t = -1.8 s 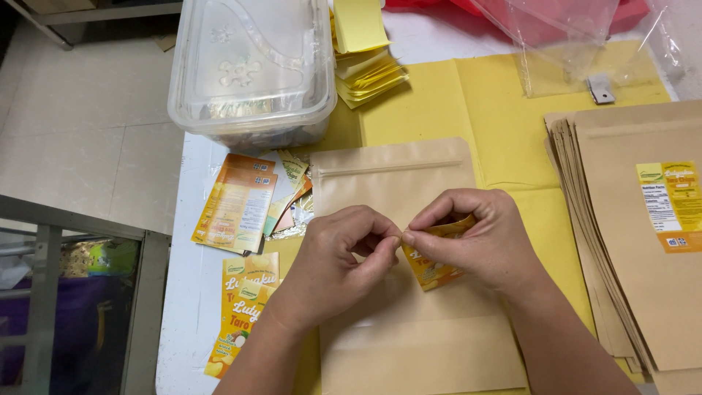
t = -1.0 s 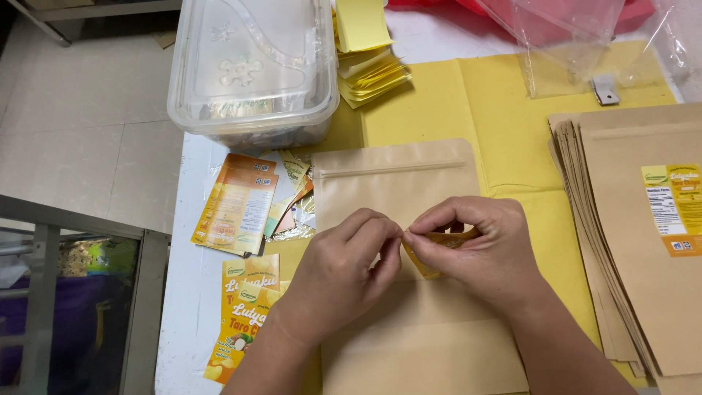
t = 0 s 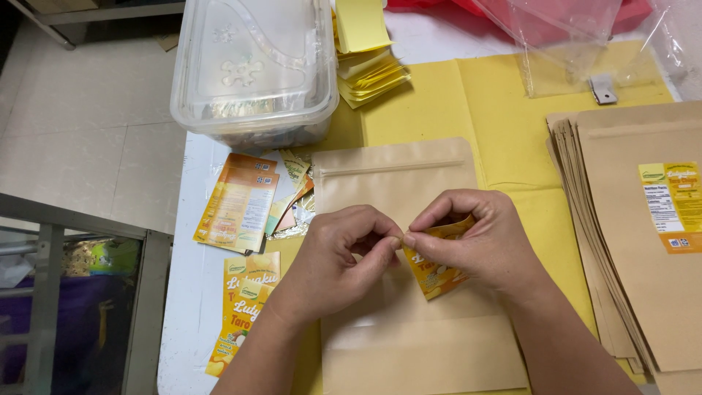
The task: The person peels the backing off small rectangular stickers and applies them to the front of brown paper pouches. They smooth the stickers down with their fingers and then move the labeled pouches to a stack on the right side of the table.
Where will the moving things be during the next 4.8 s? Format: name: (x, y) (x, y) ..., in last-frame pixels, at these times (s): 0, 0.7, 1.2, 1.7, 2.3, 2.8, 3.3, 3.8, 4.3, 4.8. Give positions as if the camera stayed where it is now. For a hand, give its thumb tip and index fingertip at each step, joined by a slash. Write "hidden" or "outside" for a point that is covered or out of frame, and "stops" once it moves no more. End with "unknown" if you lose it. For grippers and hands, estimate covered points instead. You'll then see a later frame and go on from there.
yellow taro chips sticker: (438, 259) (438, 260) (438, 261) (438, 261) (417, 233) (399, 210) (404, 184) (389, 200) (396, 222) (398, 228)
pale yellow sticker backing: hidden hidden hidden hidden (372, 201) (371, 190) (365, 182) hidden hidden hidden
left hand: (393, 241)/(401, 249) (396, 238)/(401, 246) (393, 238)/(398, 248) (394, 243)/(399, 250) (415, 252)/(402, 249) (405, 234)/(381, 217) (366, 194)/(350, 176) (367, 202)/(370, 183) (384, 220)/(375, 210) (381, 252)/(380, 229)
right hand: (404, 240)/(418, 236) (409, 245)/(412, 231) (408, 247)/(411, 233) (408, 249)/(411, 235) (402, 252)/(410, 211) (397, 221)/(390, 206) (415, 201)/(397, 191) (400, 234)/(427, 158) (400, 217)/(412, 216) (413, 254)/(414, 224)

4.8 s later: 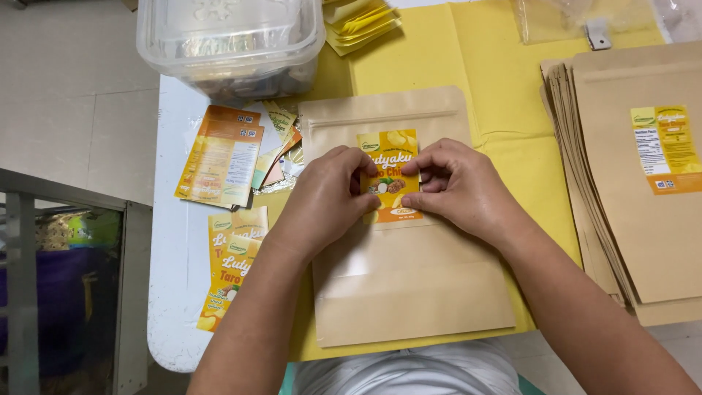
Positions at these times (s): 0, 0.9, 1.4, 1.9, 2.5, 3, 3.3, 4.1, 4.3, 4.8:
left hand: (372, 201)/(371, 178) (377, 213)/(372, 179) (377, 213)/(372, 179) (379, 215)/(372, 180) (378, 214)/(372, 181) (378, 215)/(372, 180) (377, 215)/(372, 181) (379, 213)/(383, 181) (380, 217)/(380, 174) (379, 188)/(373, 148)
right hand: (405, 203)/(406, 172) (404, 212)/(408, 175) (404, 212)/(408, 177) (406, 215)/(409, 179) (407, 215)/(409, 179) (405, 216)/(409, 180) (407, 214)/(410, 179) (398, 203)/(390, 176) (395, 201)/(389, 174) (397, 186)/(396, 152)

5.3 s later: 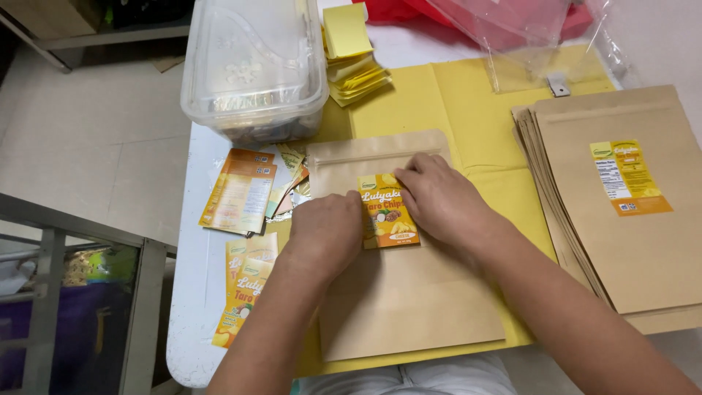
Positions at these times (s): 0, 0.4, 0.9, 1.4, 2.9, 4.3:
yellow taro chips sticker: (388, 210) (389, 199) (377, 192) (376, 220) (386, 210) hidden
brown paper pouch: (396, 244) (396, 244) (396, 244) (396, 244) (413, 232) (405, 241)
pale yellow sticker backing: hidden (406, 220) (405, 223) hidden (352, 35) (352, 35)
left hand: (355, 223)/(347, 208) (361, 246)/(378, 233) (394, 245)/(390, 242) (376, 112)/(387, 111) (347, 278)/(340, 245) (233, 216)/(216, 218)
right hand: (402, 193)/(398, 179) (367, 167)/(360, 178) (366, 167)/(361, 176) (366, 226)/(357, 189) (460, 207)/(475, 156) (465, 225)/(465, 196)

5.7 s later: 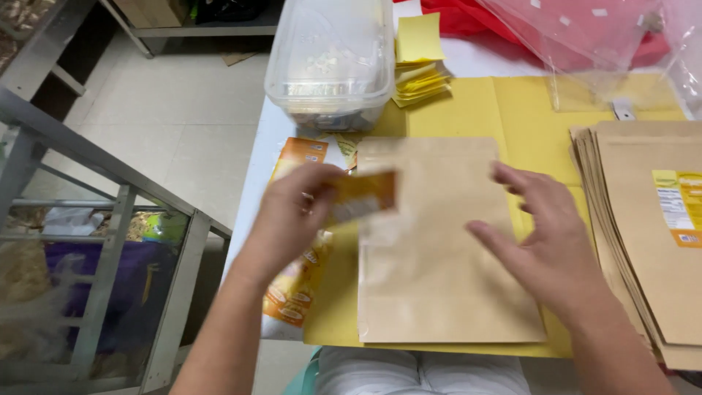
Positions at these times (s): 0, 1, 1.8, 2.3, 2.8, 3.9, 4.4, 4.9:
orange nutrition facts sticker: (356, 195) (465, 273) (469, 275) (471, 274) (471, 268) (471, 270) stops
left hand: (324, 193)/(345, 180) (426, 243)/(431, 242) (431, 248)/(432, 249) (432, 249)/(435, 250) (427, 249)/(431, 249) (429, 243)/(427, 248) (431, 248)/(436, 252) (432, 249)/(437, 257)
right hand: (472, 229)/(492, 171) (433, 246)/(440, 238) (435, 254)/(443, 243) (442, 252)/(447, 243) (442, 246)/(446, 249) (443, 242)/(448, 249) (443, 249)/(455, 250) (448, 256)/(449, 247)

